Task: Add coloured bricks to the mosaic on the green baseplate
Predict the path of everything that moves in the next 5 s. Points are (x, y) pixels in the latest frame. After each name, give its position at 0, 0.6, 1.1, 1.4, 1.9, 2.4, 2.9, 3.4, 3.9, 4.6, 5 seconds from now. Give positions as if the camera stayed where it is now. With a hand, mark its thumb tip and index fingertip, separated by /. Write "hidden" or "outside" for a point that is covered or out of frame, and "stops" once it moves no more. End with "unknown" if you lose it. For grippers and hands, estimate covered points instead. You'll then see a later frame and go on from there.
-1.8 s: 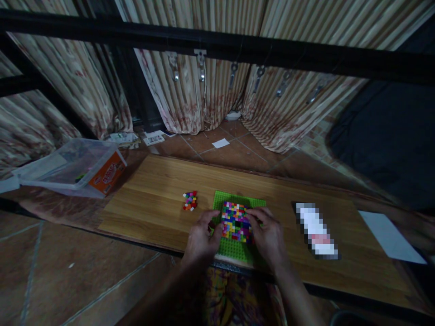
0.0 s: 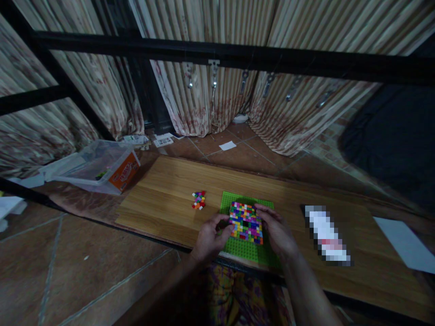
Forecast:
small white brick: (201, 208) (201, 208) (201, 208) (201, 208) (210, 215) (221, 222) (233, 231) (248, 235) (256, 214) (253, 213) (257, 214)
left hand: (232, 227)/(232, 221) (232, 227)/(231, 220) (232, 228)/(232, 221) (233, 227)/(231, 221) (198, 212)/(202, 207) (200, 213)/(204, 209) (230, 235)/(233, 233) (250, 237)/(246, 232) (234, 224)/(234, 220) (229, 226)/(230, 221) (230, 226)/(230, 221)
right hand: (257, 210)/(256, 206) (253, 206)/(253, 207) (251, 203)/(250, 206) (249, 204)/(249, 205) (263, 209)/(260, 209) (273, 228)/(269, 225) (244, 245)/(235, 233) (249, 244)/(242, 236) (258, 217)/(255, 213) (254, 215)/(255, 211) (258, 214)/(258, 209)

